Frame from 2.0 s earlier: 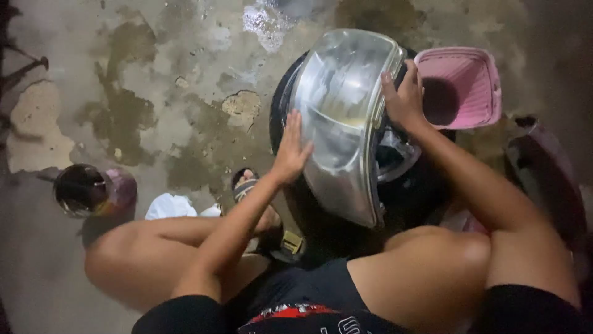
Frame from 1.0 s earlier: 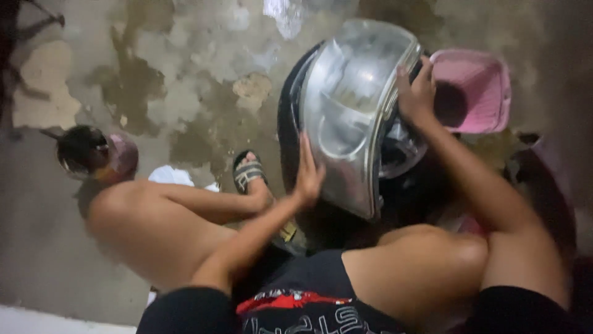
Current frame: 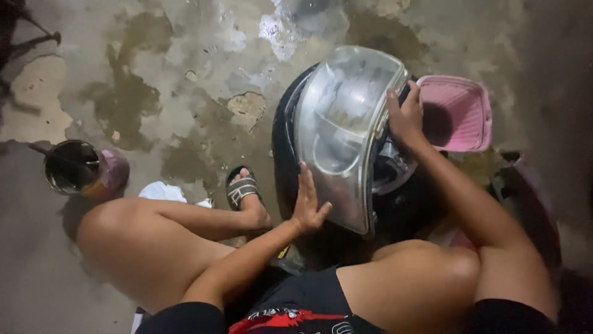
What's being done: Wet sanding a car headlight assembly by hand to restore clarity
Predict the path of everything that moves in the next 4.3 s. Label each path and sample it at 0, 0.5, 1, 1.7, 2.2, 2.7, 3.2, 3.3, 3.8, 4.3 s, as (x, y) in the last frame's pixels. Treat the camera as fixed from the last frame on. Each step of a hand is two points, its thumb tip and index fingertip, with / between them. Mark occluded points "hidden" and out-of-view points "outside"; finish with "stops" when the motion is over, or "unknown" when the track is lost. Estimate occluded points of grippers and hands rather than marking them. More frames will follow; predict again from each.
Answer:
small dark piece of sandpaper: hidden (304, 150) (305, 167) hidden hidden hidden hidden hidden hidden hidden
left hand: (333, 205)/(310, 171) (327, 184)/(313, 150) (335, 208)/(314, 168) (328, 186)/(297, 153) (335, 198)/(300, 160) (333, 176)/(301, 143) (344, 206)/(305, 169) (341, 201)/(304, 163) (345, 208)/(306, 170) (332, 194)/(301, 159)

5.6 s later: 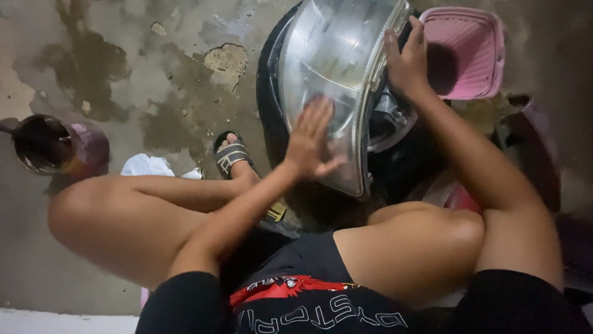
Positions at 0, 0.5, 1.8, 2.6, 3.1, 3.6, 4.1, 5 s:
clear car headlight assembly: (334, 85) (337, 79) (337, 93) (334, 88) (333, 85) (335, 80) (333, 70) (336, 85)
small dark piece of sandpaper: (316, 102) (342, 78) (335, 134) (346, 127) (355, 141) (358, 79) (352, 69) (365, 40)
left hand: (348, 156)/(332, 109) (366, 131)/(356, 80) (344, 182)/(360, 144) (341, 177)/(370, 136) (359, 197)/(371, 151) (382, 147)/(374, 84) (381, 127)/(366, 70) (392, 101)/(378, 44)

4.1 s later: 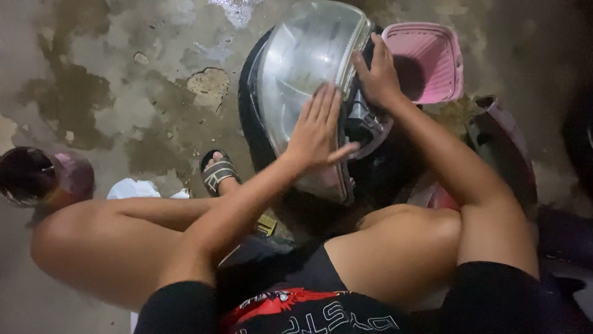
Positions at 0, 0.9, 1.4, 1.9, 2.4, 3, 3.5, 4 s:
clear car headlight assembly: (308, 93) (312, 106) (311, 110) (309, 111) (304, 101) (311, 91) (311, 86) (307, 102)
small dark piece of sandpaper: (324, 90) (333, 63) (327, 112) (328, 95) (333, 62) (326, 79) (326, 93) (323, 105)
left hand: (359, 142)/(337, 90) (366, 117)/(346, 66) (345, 175)/(345, 117) (353, 155)/(344, 97) (359, 110)/(344, 64) (348, 127)/(338, 83) (352, 146)/(339, 96) (345, 158)/(337, 109)
right hand: (357, 54)/(374, 36) (356, 65)/(373, 45) (353, 62)/(372, 43) (350, 63)/(369, 44) (362, 59)/(366, 45) (394, 82)/(392, 95) (352, 61)/(345, 81) (353, 75)/(357, 54)

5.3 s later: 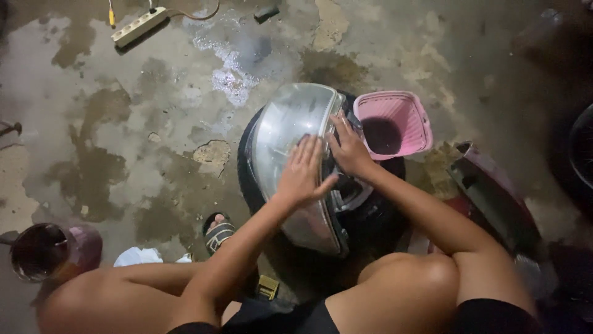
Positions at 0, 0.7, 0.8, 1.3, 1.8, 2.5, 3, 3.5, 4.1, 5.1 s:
clear car headlight assembly: (293, 165) (294, 163) (295, 163) (295, 163) (297, 162) (293, 158) (296, 143) (290, 126) (285, 134) (288, 134)
small dark piece of sandpaper: (306, 140) (308, 135) (310, 150) (308, 140) (305, 142) (311, 174) (314, 187) (311, 188) (296, 160) (275, 162)
left hand: (338, 180)/(320, 139) (341, 178)/(321, 136) (341, 197)/(323, 152) (344, 186)/(321, 141) (338, 185)/(317, 143) (332, 221)/(326, 176) (345, 223)/(325, 189) (340, 222)/(321, 191) (330, 190)/(303, 160) (312, 184)/(281, 160)
right hand: (327, 136)/(329, 116) (327, 135)/(330, 116) (328, 135)/(329, 116) (327, 135)/(330, 115) (329, 134)/(330, 115) (327, 133)/(331, 111) (335, 123)/(340, 107) (330, 106)/(334, 107) (331, 110)/(335, 110) (333, 111)/(338, 109)

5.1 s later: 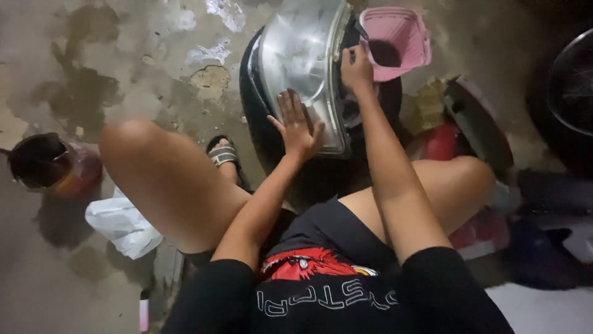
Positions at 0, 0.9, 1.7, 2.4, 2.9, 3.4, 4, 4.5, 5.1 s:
small dark piece of sandpaper: (288, 96) (304, 95) (299, 84) (305, 93) (295, 78) (297, 100) (285, 85) (281, 90) (282, 83)
left hand: (324, 121)/(295, 94) (330, 127)/(314, 95) (330, 112)/(309, 83) (337, 128)/(318, 93) (330, 111)/(304, 75) (335, 133)/(307, 98) (319, 111)/(294, 79) (322, 118)/(291, 85) (320, 109)/(290, 80)

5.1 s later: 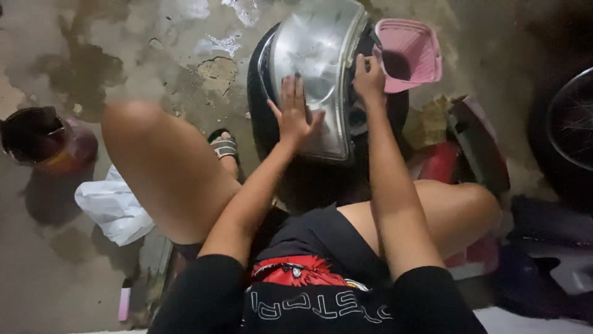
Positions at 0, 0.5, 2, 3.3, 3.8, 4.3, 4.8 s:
small dark piece of sandpaper: (292, 81) (293, 79) (281, 80) (282, 106) (282, 109) (277, 92) (274, 85)
left hand: (327, 111)/(301, 78) (330, 113)/(302, 78) (315, 106)/(284, 78) (316, 127)/(285, 102) (317, 130)/(286, 104) (311, 111)/(279, 88) (305, 103)/(278, 78)

